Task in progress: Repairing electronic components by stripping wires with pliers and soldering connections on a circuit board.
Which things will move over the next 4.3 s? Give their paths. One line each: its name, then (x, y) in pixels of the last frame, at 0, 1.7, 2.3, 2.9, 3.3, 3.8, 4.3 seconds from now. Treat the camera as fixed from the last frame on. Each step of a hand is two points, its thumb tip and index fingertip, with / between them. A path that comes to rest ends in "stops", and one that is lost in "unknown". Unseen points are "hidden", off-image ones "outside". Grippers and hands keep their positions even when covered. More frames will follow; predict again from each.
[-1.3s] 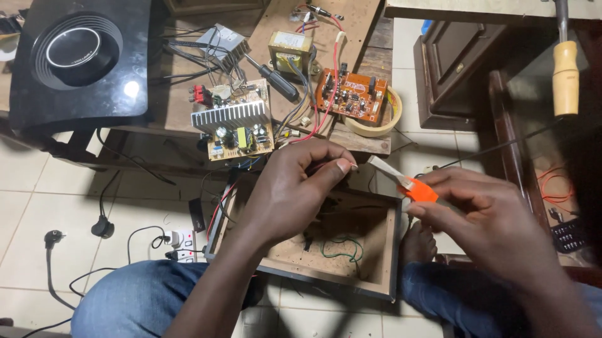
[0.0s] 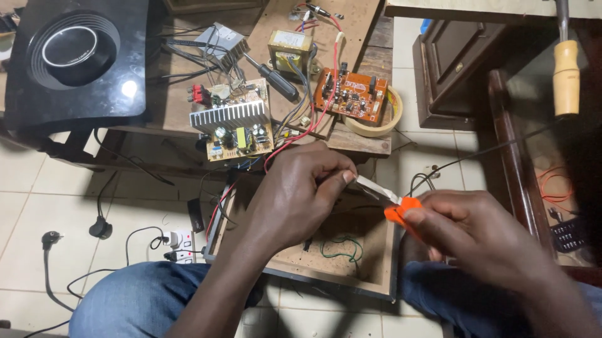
long red wire: (275, 153) (312, 167) (296, 238) (275, 232) (297, 233) (308, 234) (296, 213)
left hand: (349, 173)/(352, 180) (333, 199)/(344, 189) (386, 313)/(388, 292) (366, 305)/(390, 300) (376, 307)/(374, 329) (377, 301)/(385, 328) (366, 290)/(372, 276)
right hand: (408, 214)/(435, 246) outside (404, 292)/(404, 277) (398, 297)/(396, 291) (405, 290)/(395, 265) (398, 291)/(394, 279) (472, 233)/(466, 238)

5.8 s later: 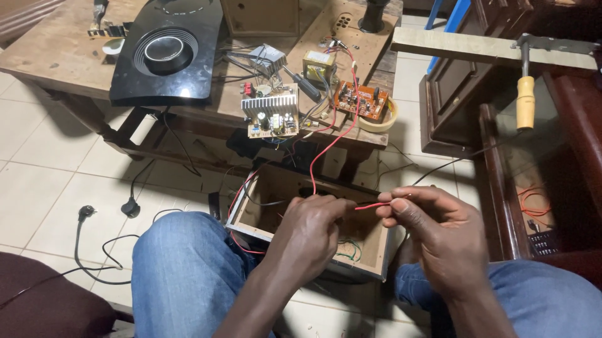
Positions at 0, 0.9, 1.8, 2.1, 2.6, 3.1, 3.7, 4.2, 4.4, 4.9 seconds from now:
long red wire: (311, 169) (316, 173) (320, 162) (321, 160) (312, 161) (314, 170) (325, 193) (336, 193) (345, 193) (346, 187)
left hand: (328, 227)/(354, 212) (342, 224)/(361, 218) (343, 216)/(367, 210) (347, 218)/(374, 203) (346, 208)/(358, 205) (344, 212)/(368, 206) (313, 176)/(323, 171) (335, 176)/(338, 169) (341, 180)/(348, 172) (342, 197)/(348, 160)
right hand: (395, 205)/(394, 195) (415, 189)/(419, 184) (418, 195)/(421, 191) (398, 196)/(390, 192) (394, 203)/(397, 192) (430, 198)/(425, 185) (442, 221)/(422, 214) (483, 219)/(464, 214) (487, 217)/(464, 212) (487, 197)/(468, 193)

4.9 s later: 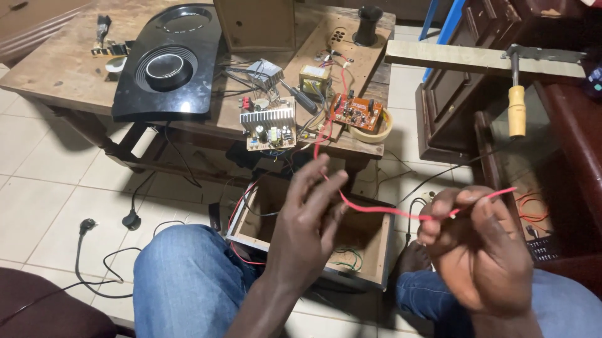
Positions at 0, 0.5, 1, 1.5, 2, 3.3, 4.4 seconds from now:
long red wire: (342, 199) (356, 185) (319, 186) (307, 186) (323, 180) (295, 170) (336, 154)
left hand: (339, 208)/(344, 173) (322, 188)/(346, 168) (300, 170)/(297, 131) (290, 172)/(287, 143) (324, 191)/(335, 181) (314, 183)/(326, 201) (330, 188)/(341, 175)
right hand: (480, 207)/(461, 204) (487, 196)/(469, 187) (423, 210)/(396, 213) (416, 213)/(399, 206) (432, 200)/(422, 199) (387, 209)/(396, 184) (378, 214)/(373, 208)

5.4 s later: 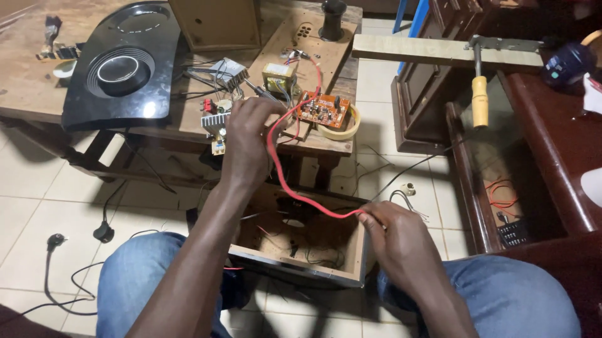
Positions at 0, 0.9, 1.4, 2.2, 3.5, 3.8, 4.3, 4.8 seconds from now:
long red wire: (278, 171) (284, 171) (264, 184) (254, 189) (261, 190) (263, 186) (276, 182) (276, 182)
small white connector: hidden (298, 202) (321, 215) (346, 232) (515, 190) (483, 207) hidden hidden
black cable with split wire ends: (394, 194) (394, 194) (394, 194) (394, 194) (394, 194) (394, 194) (394, 194) (406, 191)
left hand: (291, 120)/(286, 108) (300, 211)/(296, 198) (319, 220)/(320, 211) (345, 236)/(341, 230) (335, 227)/(335, 227) (326, 216)/(326, 216) (273, 238)/(276, 240) (270, 252)/(272, 257)
right hand: (364, 215)/(355, 218) (365, 246)/(377, 244) (347, 231)/(342, 221) (357, 235)/(355, 231) (524, 188)/(533, 193) (497, 189)/(497, 197) (402, 250)/(410, 254) (421, 240)/(424, 244)

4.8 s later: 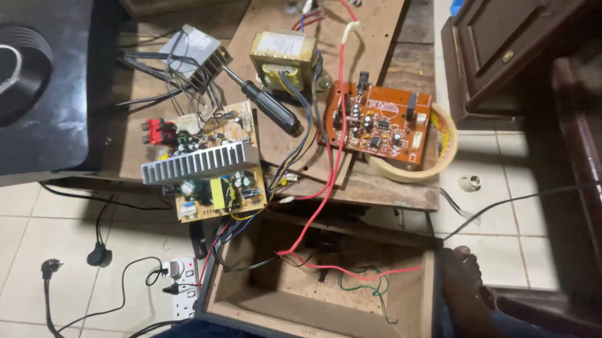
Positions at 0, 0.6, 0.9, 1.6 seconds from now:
long red wire: (303, 233) (247, 246) (276, 214) (266, 230)
black cable with split wire ends: (451, 202) (436, 288) outside outside
left hand: (339, 288)/(339, 291) (311, 287)/(316, 286) (326, 287)/(331, 254) (359, 279)/(357, 239)
right hand: (458, 250)/(459, 255) (417, 268)/(413, 262) (340, 322)/outside (428, 249)/(423, 230)

